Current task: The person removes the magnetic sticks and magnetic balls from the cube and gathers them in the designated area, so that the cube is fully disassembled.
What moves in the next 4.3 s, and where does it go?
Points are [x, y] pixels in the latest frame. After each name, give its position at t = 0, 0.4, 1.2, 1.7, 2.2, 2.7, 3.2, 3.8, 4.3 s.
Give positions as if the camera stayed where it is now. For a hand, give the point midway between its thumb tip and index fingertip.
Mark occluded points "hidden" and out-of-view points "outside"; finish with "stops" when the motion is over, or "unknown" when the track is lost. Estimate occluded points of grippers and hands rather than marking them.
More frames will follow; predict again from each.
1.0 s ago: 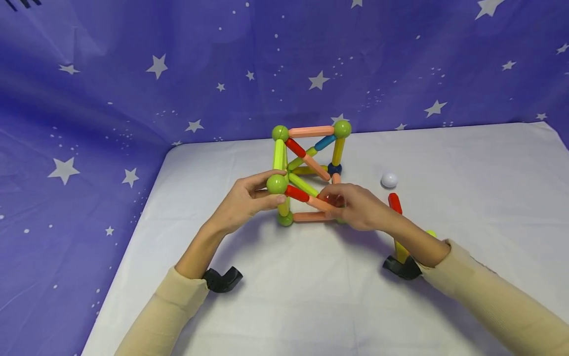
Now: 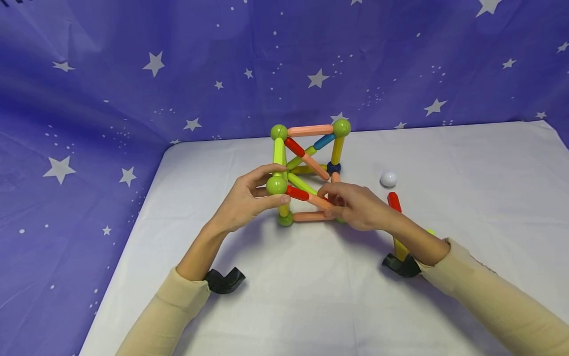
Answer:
long peach magnetic stick: [323, 204] [324, 202] [325, 202] [326, 201] [327, 203] [329, 202] [331, 199] [360, 200] [399, 214]
right hand: [320, 212] [322, 209] [323, 206] [323, 204] [325, 209] [329, 211] [336, 205] [358, 199] [389, 213]

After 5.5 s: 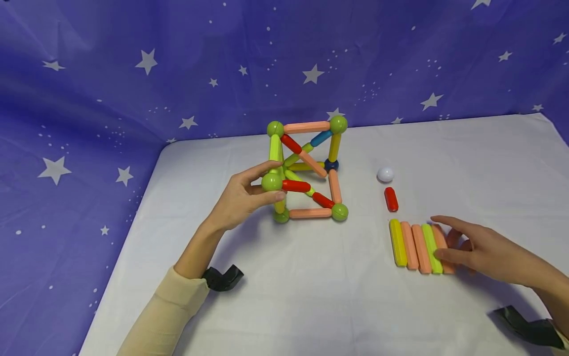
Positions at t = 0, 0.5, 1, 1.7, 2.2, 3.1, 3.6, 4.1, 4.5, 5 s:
short red magnetic stick: [296, 186] [296, 186] [298, 188] [297, 191] [296, 192] [306, 198] [364, 192] [405, 194] [400, 199] [395, 199]
left hand: [281, 179] [280, 180] [281, 184] [284, 190] [284, 188] [282, 183] [280, 182] stops
right hand: [431, 239] [398, 207] [303, 189] [291, 197] [289, 198] [298, 198] [356, 189] [398, 190] [396, 193] [392, 189]

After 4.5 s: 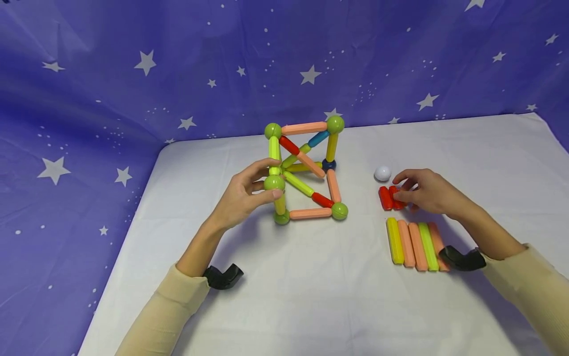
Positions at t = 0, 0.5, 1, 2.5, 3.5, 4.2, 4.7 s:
long peach magnetic stick: [311, 164] [311, 164] [312, 165] [291, 180] [289, 195] [290, 194] [316, 190]
right hand: [393, 192] [389, 188] [318, 171] [296, 169] [284, 190] [284, 184] [310, 182]

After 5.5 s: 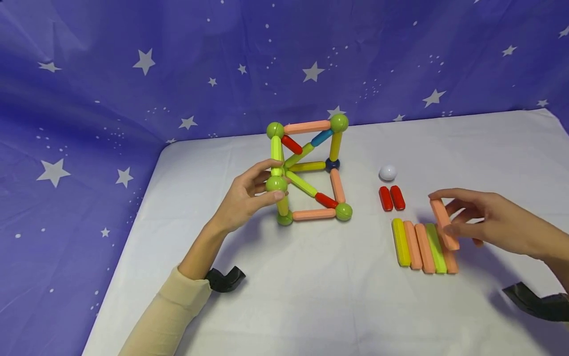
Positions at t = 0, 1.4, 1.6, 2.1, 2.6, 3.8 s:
long peach magnetic stick: [445, 223] [450, 238] stops
short red magnetic stick: [292, 144] [292, 144] [292, 144] [291, 144] [291, 145] [302, 166]
right hand: [437, 215] [401, 195] [350, 179] [287, 159] [288, 155] [298, 166]

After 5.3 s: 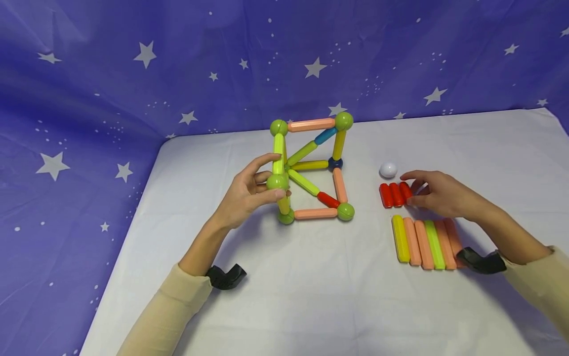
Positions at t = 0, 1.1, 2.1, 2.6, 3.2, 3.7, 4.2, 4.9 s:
magnetic stick-and-ball cube: [311, 168] [313, 183] [315, 183] [315, 183] [307, 184] [308, 190] stops
green magnetic ball: [277, 183] [298, 214] [303, 215] [304, 216] [325, 220] [348, 212] [356, 212] [356, 205]
left hand: [280, 174] [299, 202] [282, 165] [283, 165] [270, 172] [275, 195] [286, 209] [290, 208]
right hand: [403, 192] [358, 212] [358, 210] [357, 210] [352, 191] [341, 177] [343, 172] [339, 213]

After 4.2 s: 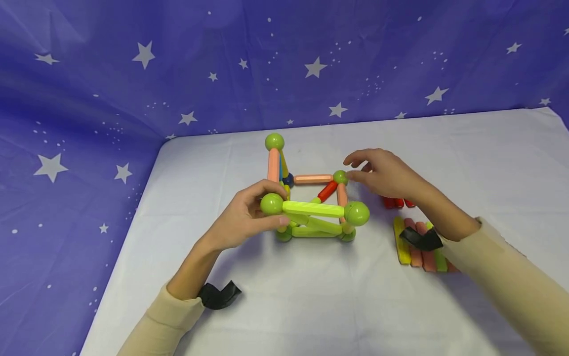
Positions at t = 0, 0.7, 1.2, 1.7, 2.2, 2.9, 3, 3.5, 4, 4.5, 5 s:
green magnetic ball: [357, 214] [357, 206] [357, 203] [385, 199] [425, 187] [409, 169] stops
right hand: [344, 172] [340, 215] [345, 210] [371, 201] [418, 188] [403, 166] [402, 167] [403, 165] [406, 168] [348, 216] [344, 221]

